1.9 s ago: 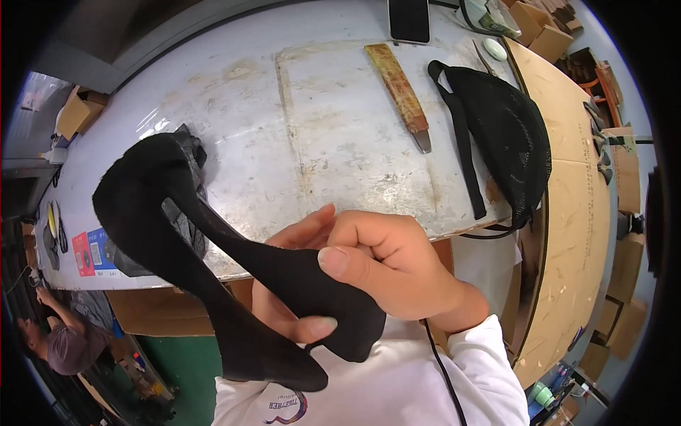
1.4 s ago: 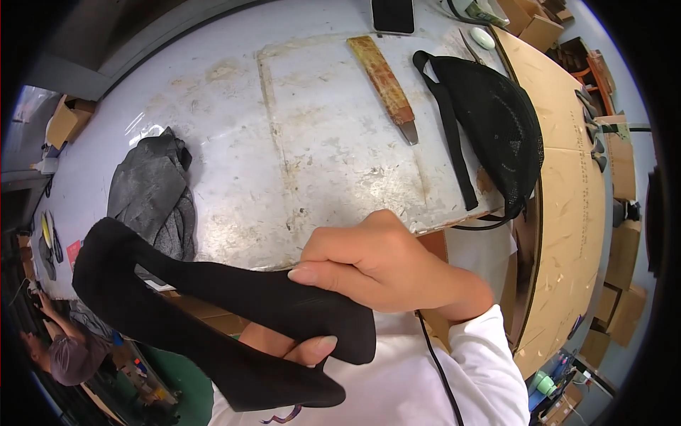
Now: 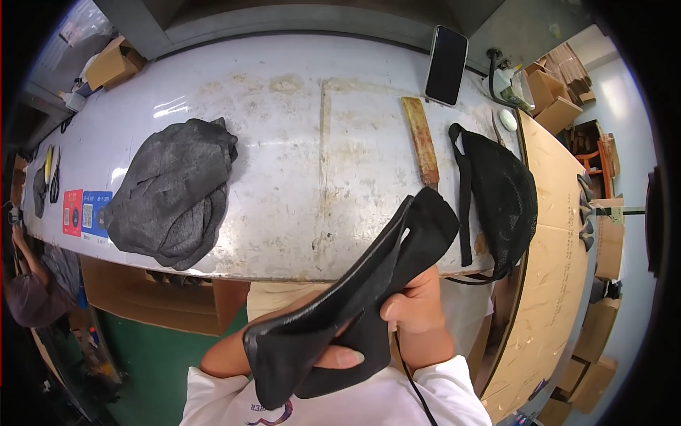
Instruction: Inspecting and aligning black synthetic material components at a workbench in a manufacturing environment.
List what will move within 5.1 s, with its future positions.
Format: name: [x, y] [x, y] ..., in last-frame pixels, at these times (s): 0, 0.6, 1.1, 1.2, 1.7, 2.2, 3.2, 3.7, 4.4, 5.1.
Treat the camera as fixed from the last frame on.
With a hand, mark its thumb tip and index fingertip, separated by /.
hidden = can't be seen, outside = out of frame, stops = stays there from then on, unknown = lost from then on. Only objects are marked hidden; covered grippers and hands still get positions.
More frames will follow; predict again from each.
black shoe upper: [351, 298] [277, 256] [311, 297] [313, 304] [316, 303] [330, 320] [337, 328] [333, 293] [356, 244] [266, 232]
left hand: [356, 350]/[363, 313] [337, 312]/[347, 299] [269, 264]/[313, 225] [255, 264]/[308, 232] [260, 285]/[305, 238] [301, 299]/[313, 246] [302, 318]/[317, 272] [280, 288]/[308, 247] [348, 317]/[365, 270] [305, 286]/[286, 239]
right hand: [377, 305]/[368, 291] [416, 266]/[355, 264] [353, 276]/[326, 311] [347, 272]/[339, 293] [332, 278]/[348, 277] [334, 262]/[332, 272] [317, 269]/[305, 279] [357, 312]/[342, 321] [366, 286]/[361, 284] [341, 286]/[361, 283]

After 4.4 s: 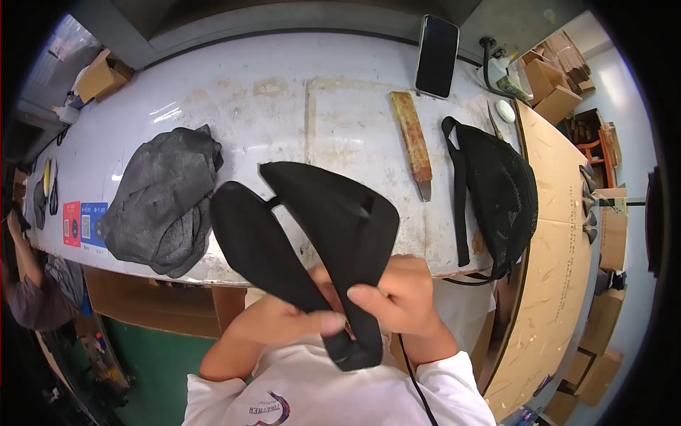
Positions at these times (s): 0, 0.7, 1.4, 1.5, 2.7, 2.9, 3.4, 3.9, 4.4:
black shoe upper: [343, 250] [253, 240] [309, 318] [325, 310] [338, 312] [343, 312] [346, 320] [353, 305] [359, 312]
left hand: [337, 324]/[354, 276] [291, 294]/[272, 247] [304, 295]/[300, 258] [302, 278]/[317, 266] [324, 270]/[330, 272] [326, 271]/[332, 277] [340, 273]/[342, 274] [353, 309]/[344, 289] [349, 248]/[349, 268]
right hand: [352, 294]/[348, 291] [331, 292]/[351, 290] [378, 254]/[386, 222] [363, 259]/[372, 226] [351, 269]/[351, 288] [348, 275]/[353, 291] [364, 276]/[369, 295] [363, 276]/[360, 293] [386, 257]/[373, 271]

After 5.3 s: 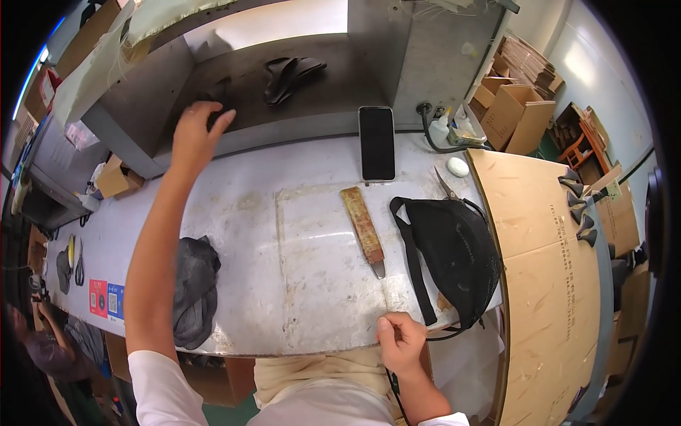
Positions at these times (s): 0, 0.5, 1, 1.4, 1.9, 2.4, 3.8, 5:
black shoe upper: [289, 77] [290, 84] [84, 285] [259, 380] [276, 393] [260, 388] [277, 380] [273, 363]
left hand: [230, 114]/[219, 108] [287, 114]/[269, 99] [159, 261]/[116, 225] [292, 382]/[292, 364] [304, 394]/[295, 379] [287, 370]/[293, 358] [279, 343]/[281, 332] [257, 326]/[262, 318]
right hand: [382, 321]/[383, 324] [380, 323]/[383, 324] [388, 316]/[387, 321] [291, 375]/[296, 347] [310, 376]/[323, 372] [300, 353]/[307, 359] [297, 360]/[293, 372] [317, 397]/[319, 400]

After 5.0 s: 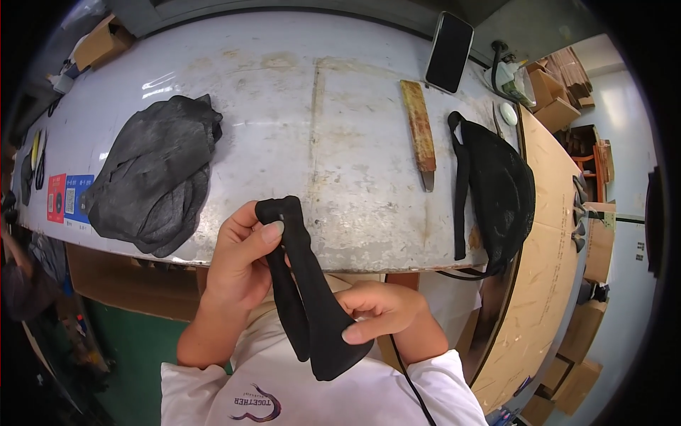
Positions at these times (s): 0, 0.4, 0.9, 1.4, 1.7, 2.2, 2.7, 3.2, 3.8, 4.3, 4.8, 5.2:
black shoe upper: [309, 288] [318, 307] [327, 295] [328, 295] [331, 297] [340, 280] [328, 313] [285, 250] [306, 267] [313, 266] [313, 240] [314, 228]
left hand: [275, 225]/[281, 213] [290, 262]/[300, 234] [319, 277]/[311, 281] [326, 276]/[310, 283] [331, 271]/[313, 282] [338, 287]/[312, 302] [338, 284]/[317, 307] [304, 251]/[303, 255] [297, 229]/[296, 245] [316, 239]/[286, 208] [326, 257]/[312, 213] [338, 293]/[340, 299]
right hand: [343, 332]/[339, 335] [371, 301]/[341, 318] [332, 298]/[334, 275] [342, 295]/[336, 274] [349, 296]/[342, 275] [362, 274]/[354, 253] [366, 263]/[358, 244] [329, 290]/[318, 248] [345, 283]/[316, 239] [348, 273]/[319, 233] [351, 263]/[334, 218] [353, 251]/[334, 213]

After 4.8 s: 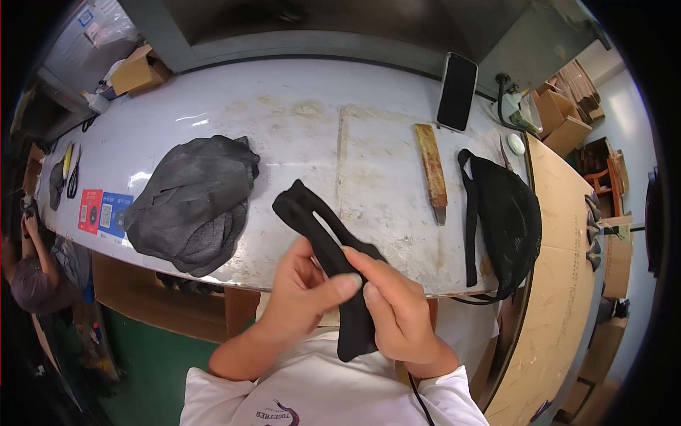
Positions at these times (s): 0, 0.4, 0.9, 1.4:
black shoe upper: [338, 266] [339, 257] [307, 280] [324, 315]
left hand: [349, 280]/[338, 245] [358, 313]/[360, 319] [355, 311]/[347, 300] [320, 314]/[320, 296]
right hand: [369, 286]/[355, 248] [372, 276]/[356, 245] [384, 265]/[391, 229] [361, 303]/[377, 262]

